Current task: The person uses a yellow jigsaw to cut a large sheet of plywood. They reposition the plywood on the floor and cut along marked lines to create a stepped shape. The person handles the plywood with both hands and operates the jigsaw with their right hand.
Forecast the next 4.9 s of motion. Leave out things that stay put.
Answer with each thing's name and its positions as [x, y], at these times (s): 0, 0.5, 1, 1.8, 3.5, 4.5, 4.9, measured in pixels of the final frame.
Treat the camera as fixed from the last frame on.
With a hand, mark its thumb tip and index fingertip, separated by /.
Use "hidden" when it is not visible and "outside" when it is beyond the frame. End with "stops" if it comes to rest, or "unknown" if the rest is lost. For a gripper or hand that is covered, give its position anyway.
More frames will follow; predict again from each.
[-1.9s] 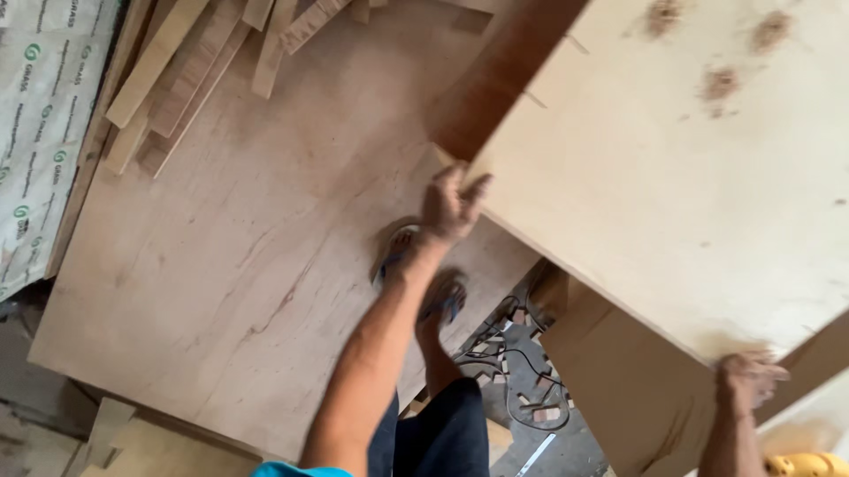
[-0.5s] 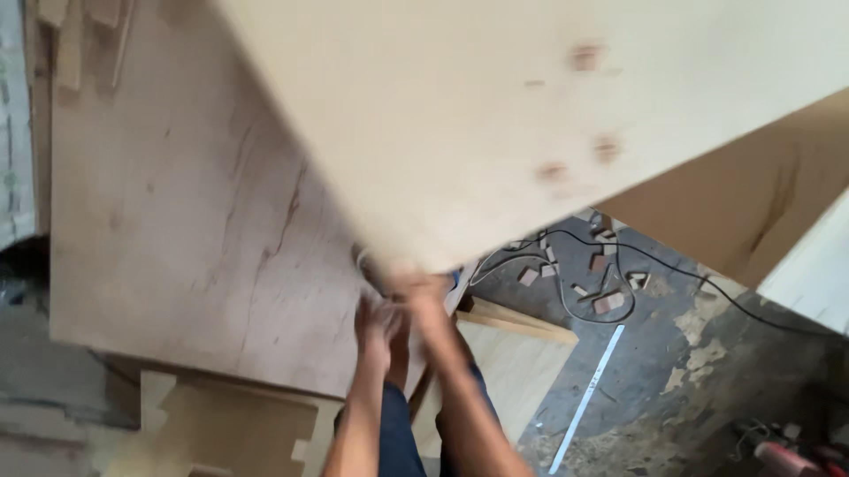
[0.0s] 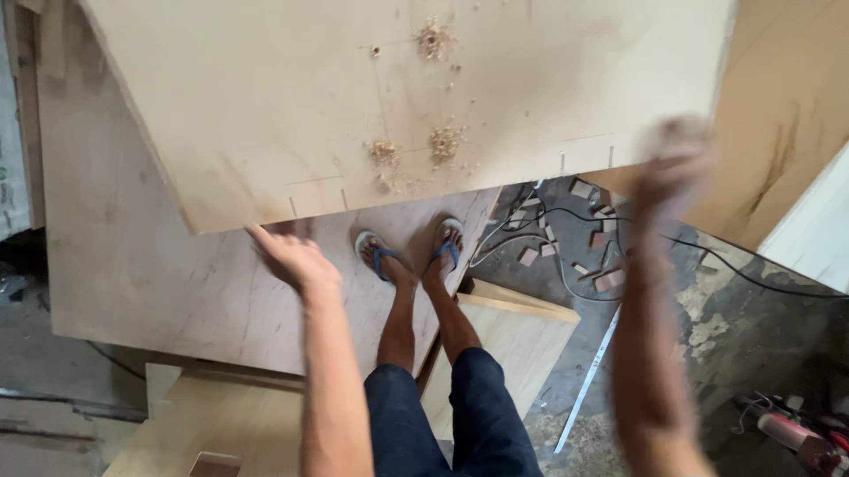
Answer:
large pale plywood box: [411, 86] [368, 109] outside outside [363, 117] stops
yellow corded jigsaw: outside outside outside outside outside [791, 276] [721, 339]
left hand: [256, 224]/[269, 214] [153, 171]/[151, 189] [207, 171]/[153, 175] [261, 162]/[206, 153] [125, 35]/[33, 12] [351, 260]/[343, 234] [269, 236]/[261, 187]
right hand: [639, 139]/[670, 135] [609, 188]/[620, 191] [457, 271]/[475, 263] [450, 269]/[466, 260] [821, 210]/[839, 220] [845, 217]/outside [656, 319]/[656, 308]

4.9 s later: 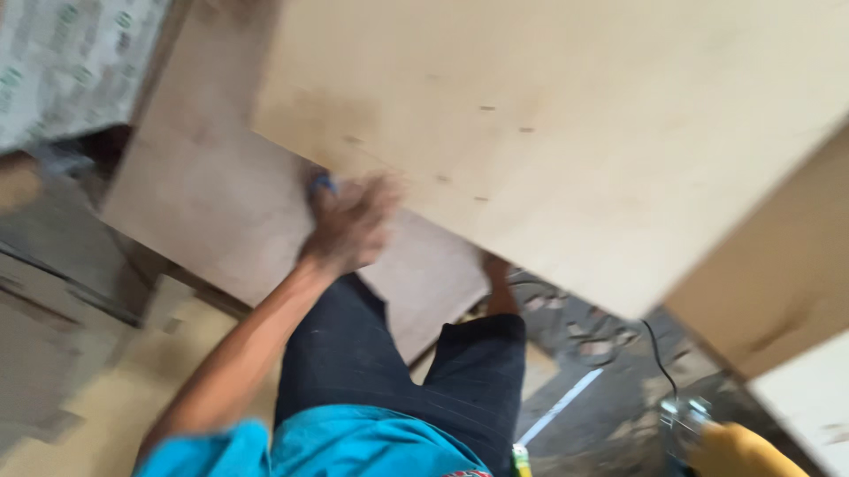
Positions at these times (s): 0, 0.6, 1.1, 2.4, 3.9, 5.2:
yellow corded jigsaw: [736, 453] [362, 315] [319, 257] [350, 256] [359, 233] [376, 284]
left hand: [387, 234]/[397, 193] [293, 80]/[292, 80] [339, 191]/[337, 176] [367, 165]/[365, 166] [374, 148]/[371, 153] [390, 218]/[377, 207]
right hand: [684, 417]/[683, 407] [353, 364]/[362, 351] [291, 309]/[304, 306] [328, 313]/[345, 304] [342, 292]/[349, 288] [346, 341]/[360, 334]

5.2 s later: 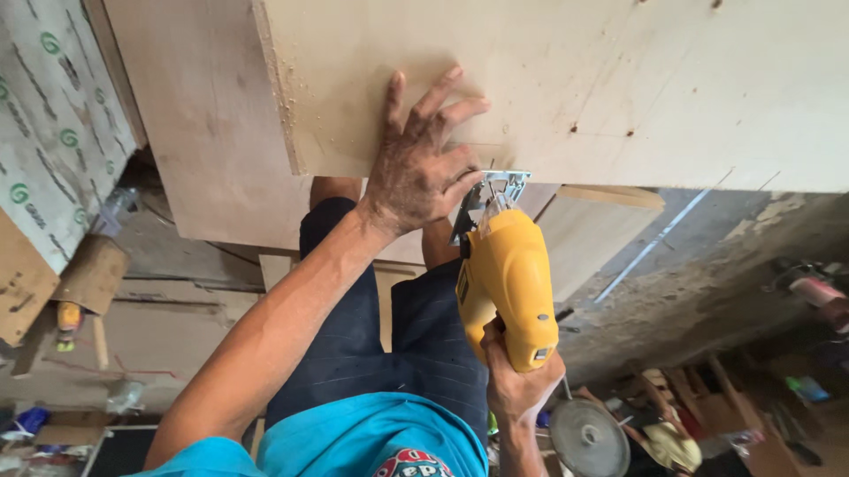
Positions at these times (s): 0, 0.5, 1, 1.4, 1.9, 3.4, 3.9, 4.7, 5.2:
yellow corded jigsaw: [508, 281] [514, 283] [530, 272] [533, 272] [543, 269] [540, 265] [547, 257] [576, 249] [578, 248]
left hand: [483, 181]/[463, 176] [482, 165]/[468, 173] [496, 143]/[488, 132] [497, 147]/[486, 150] [503, 142]/[494, 120] [508, 129]/[492, 138] [506, 123]/[491, 136] [521, 115]/[518, 113] [540, 105]/[535, 94]
right hand: [491, 334]/[501, 320] [497, 328]/[510, 314] [520, 319]/[529, 305] [524, 324]/[526, 314] [530, 327]/[542, 308] [528, 318]/[536, 304] [537, 305]/[542, 296] [576, 300]/[583, 288] [582, 297]/[587, 284]

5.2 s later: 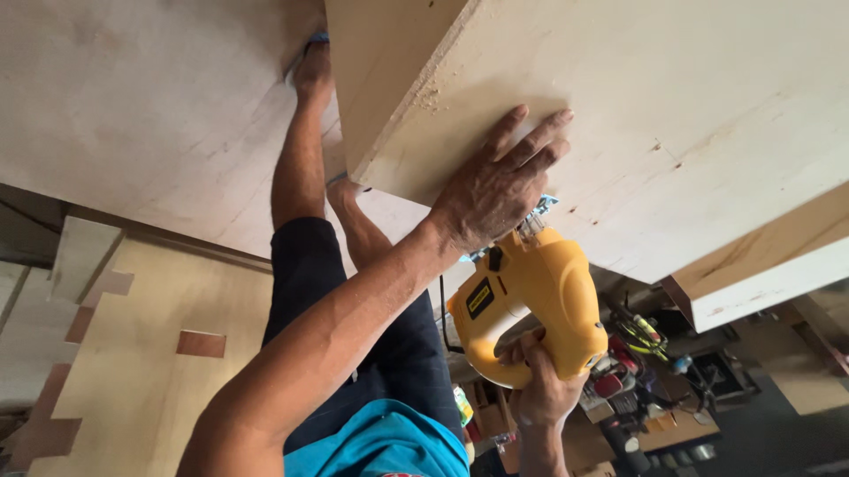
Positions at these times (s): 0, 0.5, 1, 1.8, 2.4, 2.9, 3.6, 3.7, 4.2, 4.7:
yellow corded jigsaw: [531, 299] [543, 296] [546, 295] [554, 290] [553, 291] [559, 289] [576, 282] stops
left hand: [536, 179]/[532, 169] [530, 174]/[519, 174] [528, 164]/[517, 181] [534, 167]/[528, 174] [539, 179]/[520, 188] [552, 170]/[561, 151] [529, 157]/[542, 160] [534, 170]/[548, 156] [548, 167]/[560, 145] [563, 163]/[555, 157]
right hand: [528, 340]/[534, 330] [538, 337]/[543, 331] [541, 337]/[548, 328] [550, 333]/[547, 334] [547, 331]/[552, 325] [553, 330]/[559, 324] [581, 324]/[583, 304] [581, 324]/[585, 310] [586, 319]/[589, 316] [589, 320]/[590, 311]

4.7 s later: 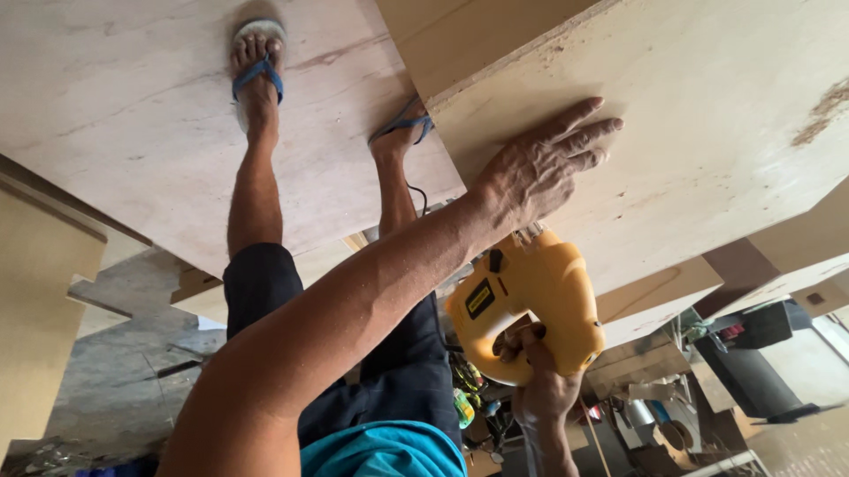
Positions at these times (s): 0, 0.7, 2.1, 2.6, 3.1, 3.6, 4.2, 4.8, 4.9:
yellow corded jigsaw: [528, 302] [515, 304] [534, 301] [528, 302] [536, 300] [557, 293] [594, 279] [608, 269] [612, 267]
left hand: [531, 188]/[524, 182] [533, 218]/[525, 183] [530, 187]/[518, 183] [539, 191]/[527, 182] [529, 184]/[520, 179] [535, 198]/[521, 188] [541, 179]/[526, 186] [553, 174]/[535, 158] [546, 166]/[535, 152]
right hand: [528, 338]/[531, 329] [526, 336]/[516, 332] [535, 336]/[535, 336] [532, 339]/[536, 336] [541, 338]/[540, 337] [557, 335]/[556, 333] [598, 318]/[604, 307] [611, 313]/[622, 301] [614, 311]/[627, 294]

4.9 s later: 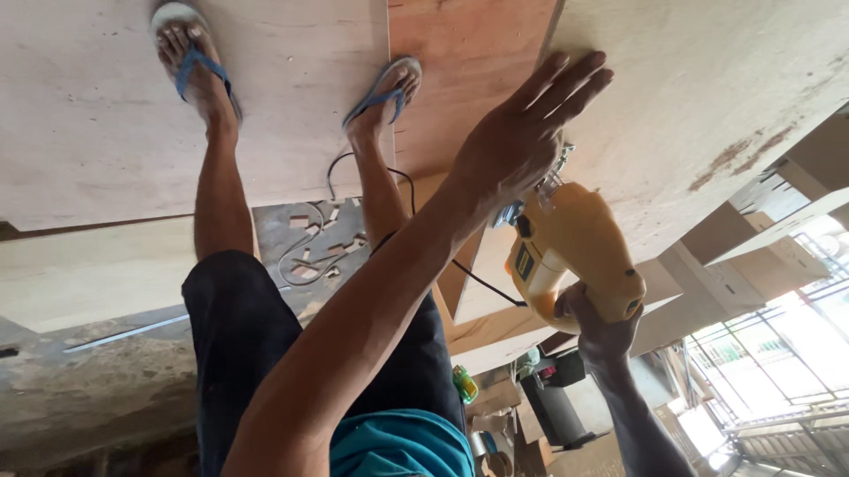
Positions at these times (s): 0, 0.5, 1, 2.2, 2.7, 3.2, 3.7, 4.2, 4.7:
left hand: [547, 139]/[537, 124] [546, 129]/[526, 119] [548, 136]/[525, 116] [551, 140]/[529, 133] [563, 138]/[542, 122] [557, 139]/[550, 118] [555, 135]/[556, 104] [559, 137]/[558, 108] [566, 141]/[578, 97]
right hand: [571, 293]/[584, 279] [575, 291]/[580, 284] [573, 291]/[584, 279] [575, 295]/[584, 284] [573, 299]/[591, 284] [571, 300]/[565, 299] [573, 301]/[593, 283] [569, 306]/[568, 301] [571, 307]/[570, 303]

